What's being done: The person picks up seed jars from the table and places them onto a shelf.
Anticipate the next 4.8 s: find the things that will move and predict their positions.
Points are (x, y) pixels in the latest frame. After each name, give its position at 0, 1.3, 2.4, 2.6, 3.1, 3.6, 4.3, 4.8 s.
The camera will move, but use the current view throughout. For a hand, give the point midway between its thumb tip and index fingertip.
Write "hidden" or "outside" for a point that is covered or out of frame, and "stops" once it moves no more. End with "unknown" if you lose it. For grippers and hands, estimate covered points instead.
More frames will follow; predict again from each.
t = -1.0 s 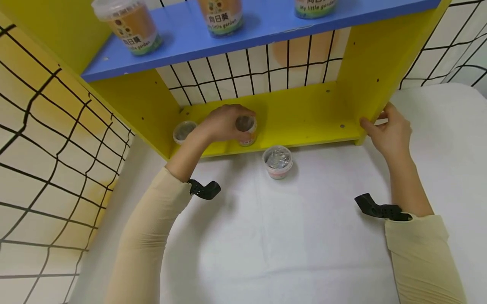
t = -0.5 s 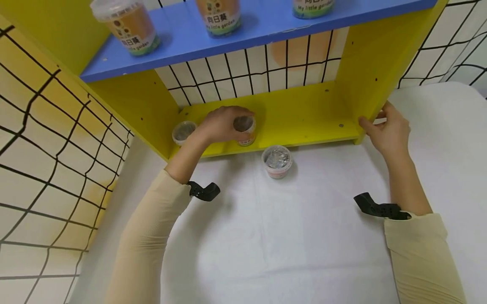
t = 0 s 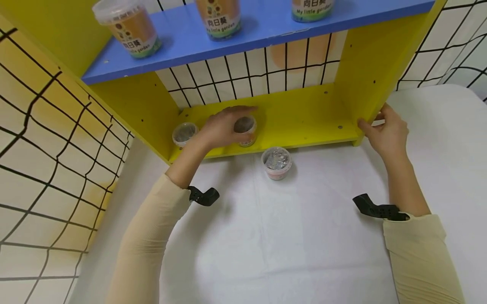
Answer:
small clear seed jar with red label and foil lid: (276, 163) (276, 163) (279, 162) (279, 162) (279, 162) (281, 158) (295, 129) (304, 120)
left hand: (259, 123) (281, 160) (288, 163) (288, 163) (289, 164) (291, 160) (304, 130) (315, 119)

